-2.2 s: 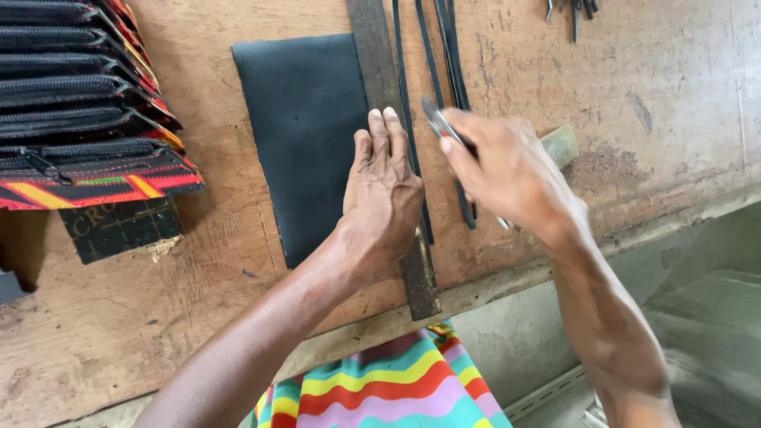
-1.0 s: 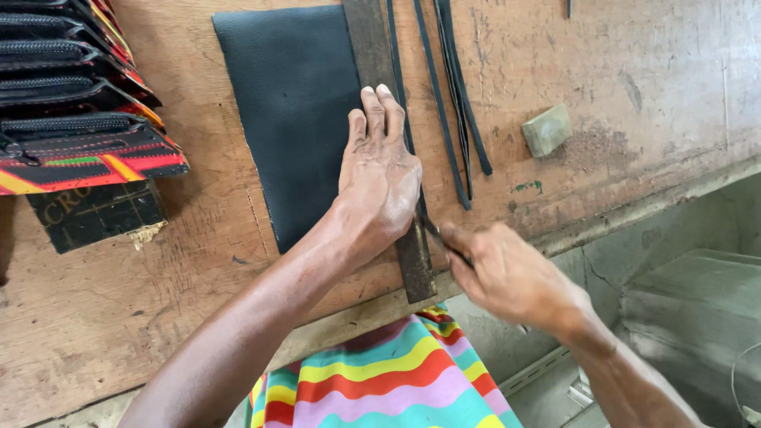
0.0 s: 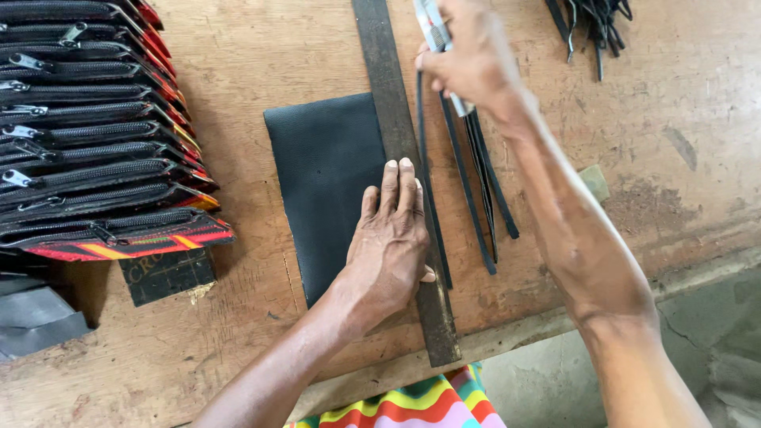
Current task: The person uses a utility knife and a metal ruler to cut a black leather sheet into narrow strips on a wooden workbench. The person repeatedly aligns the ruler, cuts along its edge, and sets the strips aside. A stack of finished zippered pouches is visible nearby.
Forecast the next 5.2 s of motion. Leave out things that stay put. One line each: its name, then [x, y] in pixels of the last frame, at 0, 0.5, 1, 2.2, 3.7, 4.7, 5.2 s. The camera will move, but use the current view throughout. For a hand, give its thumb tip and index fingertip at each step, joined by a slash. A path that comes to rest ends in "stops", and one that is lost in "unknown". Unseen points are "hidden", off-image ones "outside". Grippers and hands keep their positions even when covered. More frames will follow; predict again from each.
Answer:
utility knife: [436, 36] [569, 96] [441, 17] [462, 324] [466, 328] [465, 327] [468, 340]
long metal ruler: [398, 140] [406, 167] [406, 167] [409, 196] [405, 204] [407, 207] [407, 186]
narrow black leather strip: [427, 176] [483, 143] [447, 147] [460, 172] stops
left hand: [421, 272]/[412, 179] [489, 250]/[468, 216] [491, 232]/[496, 250] [417, 218]/[409, 166] [411, 158]/[402, 110] [409, 153]/[400, 107] [409, 221]/[398, 108]
right hand: [420, 52]/[426, 23] [530, 19]/[536, 18] [428, 35]/[442, 19] [438, 372]/[472, 319] [432, 361]/[462, 322] [427, 356]/[459, 319] [422, 360]/[467, 321]

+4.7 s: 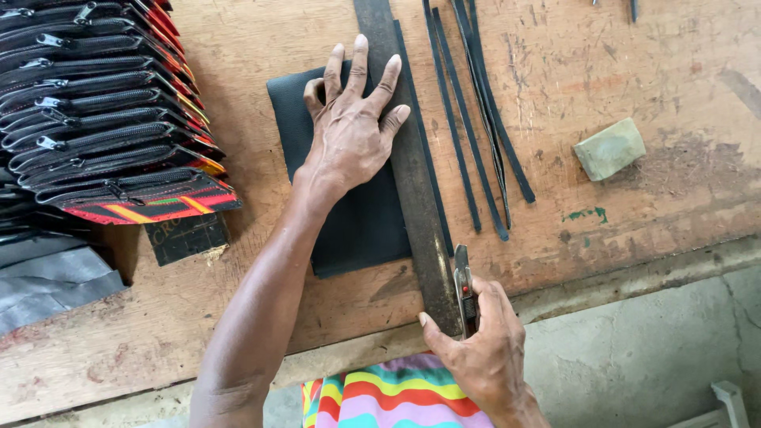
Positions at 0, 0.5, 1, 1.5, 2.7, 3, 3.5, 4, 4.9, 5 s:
long metal ruler: [413, 172] [412, 151] [411, 157] [414, 156] stops
left hand: [406, 111]/[396, 65] [408, 182]/[393, 66] [405, 189]/[394, 65] [410, 188]/[392, 67] [409, 186]/[395, 66] [408, 186]/[395, 62] [409, 185]/[396, 59] [409, 183]/[392, 58] [413, 169]/[395, 61] [414, 166]/[394, 58]
right hand: [425, 318]/[459, 280] [421, 321]/[468, 283] [426, 320]/[468, 283] [427, 321]/[465, 289] [448, 307]/[470, 284] stops

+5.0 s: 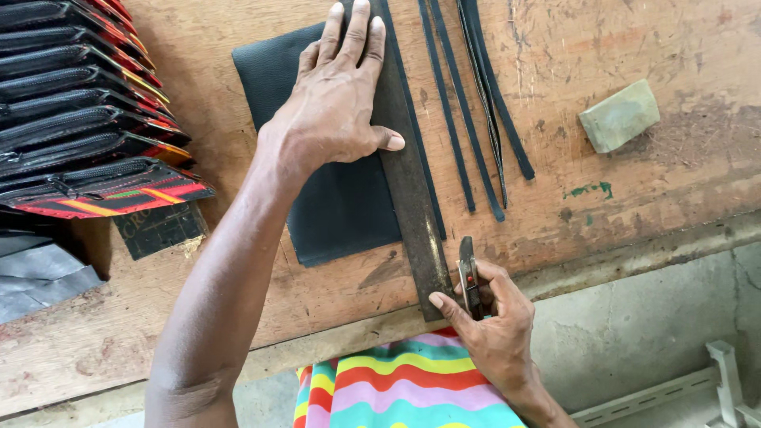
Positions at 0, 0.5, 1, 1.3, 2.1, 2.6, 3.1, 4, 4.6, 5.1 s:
utility knife: [470, 278] [473, 82] outside outside [685, 152] [690, 143] [730, 121] [659, 160] [754, 128] [717, 124]
long metal ruler: [400, 126] [391, 111] [392, 133] [395, 147] [383, 67] stops
gray-green sharpening stone: [618, 117] [618, 117] [618, 117] [618, 117] [618, 117] [615, 119] [597, 135] [602, 132] [597, 135] [592, 134]
left hand: [400, 144]/[372, 17] [392, 148]/outside [379, 140]/[349, 6] [377, 141]/[355, 36] [576, 159]/[577, 52] [643, 142]/[651, 62] [623, 153]/[627, 74] [632, 145]/[634, 61] [628, 154]/[625, 73] [617, 154]/[626, 69]
right hand: [437, 299]/[462, 270] [474, 101]/[471, 80] outside outside [680, 185]/[685, 124] [703, 148]/[657, 102] [703, 153]/[647, 107] [676, 154]/[659, 125] [717, 137]/[690, 97] [703, 139]/[658, 101]

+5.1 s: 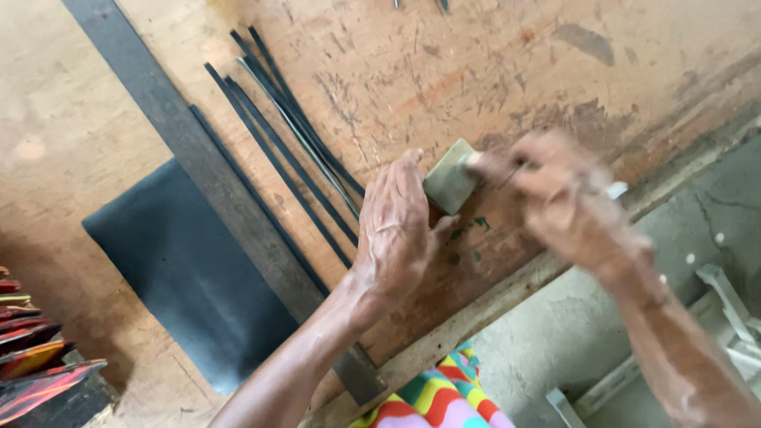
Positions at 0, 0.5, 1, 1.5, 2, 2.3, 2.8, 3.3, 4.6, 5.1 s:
utility knife: [523, 166] [533, 157] [332, 327] [302, 248] [156, 141] [141, 151] [176, 164] [236, 270] [203, 193] [291, 281]
long metal ruler: [219, 184] [219, 184] [219, 184] [256, 228] [289, 252] [285, 253] [286, 252] [298, 250] [288, 253] [287, 255]
left hand: [451, 216]/[419, 149] [461, 233]/[404, 160] [315, 307]/[334, 288] [245, 278]/[150, 189] [246, 272]/[161, 159] [240, 276]/[156, 163] [236, 270]/[156, 159] [242, 261]/[200, 186] [242, 271]/[157, 155] [241, 275]/[159, 160]
right hand: [522, 177]/[465, 161] [507, 171]/[530, 135] [327, 364]/[358, 271] [294, 262]/[298, 224] [141, 148]/[153, 137] [125, 153]/[150, 150] [165, 172]/[179, 147] [216, 274]/[231, 255] [198, 202]/[211, 175] [280, 296]/[288, 266]

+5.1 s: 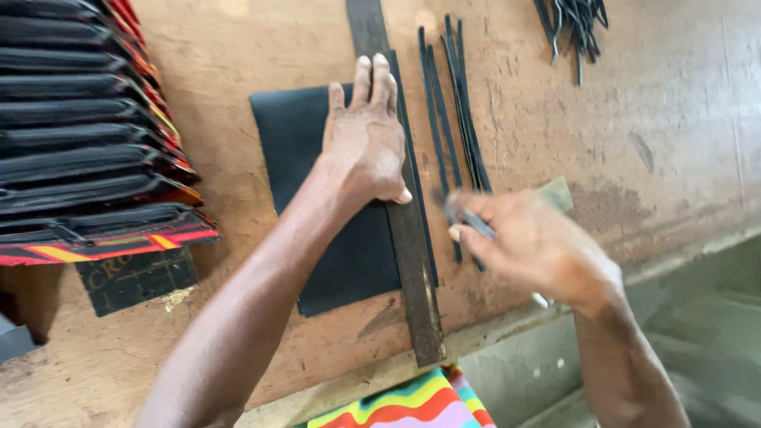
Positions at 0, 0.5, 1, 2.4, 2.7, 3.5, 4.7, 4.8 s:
utility knife: [471, 221] [407, 23] [419, 19] [446, 72] [400, 23] [409, 55] [453, 86] [427, 37]
long metal ruler: [405, 209] [404, 187] [406, 186] [401, 207] stops
right hand: [465, 229]/[460, 210] [404, 47]/[402, 2] [400, 35]/[404, 10] [430, 103]/[439, 57] [398, 47]/outside [412, 61]/[402, 58] [437, 117]/[448, 69] [413, 67]/[421, 11]

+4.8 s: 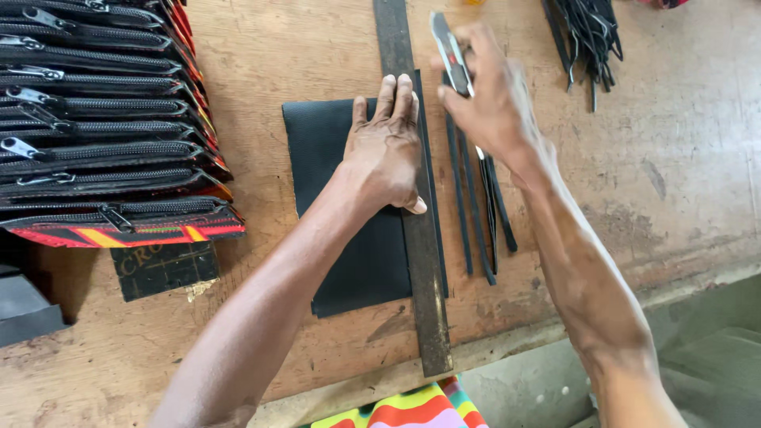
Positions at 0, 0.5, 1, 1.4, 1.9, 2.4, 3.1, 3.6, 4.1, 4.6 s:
utility knife: [453, 59] [431, 40] [528, 76] [474, 214] [458, 225] [455, 227] [472, 347] [461, 214] [454, 226] [469, 333]
long metal ruler: [419, 216] [420, 216] [423, 223] [420, 176] [415, 176] [415, 173] [419, 175] [415, 181] stops
left hand: [417, 217]/[407, 93] [421, 217]/[412, 87] [417, 212]/[412, 108] [429, 291]/[424, 204] [426, 295]/[422, 204] [418, 279]/[428, 226] [426, 271]/[421, 235] [411, 277]/[416, 240] [415, 280]/[420, 244] [428, 276]/[421, 264]
right hand: [438, 86]/[449, 36] [427, 67]/[432, 30] [511, 79]/[515, 66] [472, 231]/[467, 207] [453, 235]/[448, 206] [458, 245]/[455, 217] [473, 367]/[472, 333] [464, 224]/[457, 212] [459, 239]/[444, 224] [466, 350]/[466, 323]

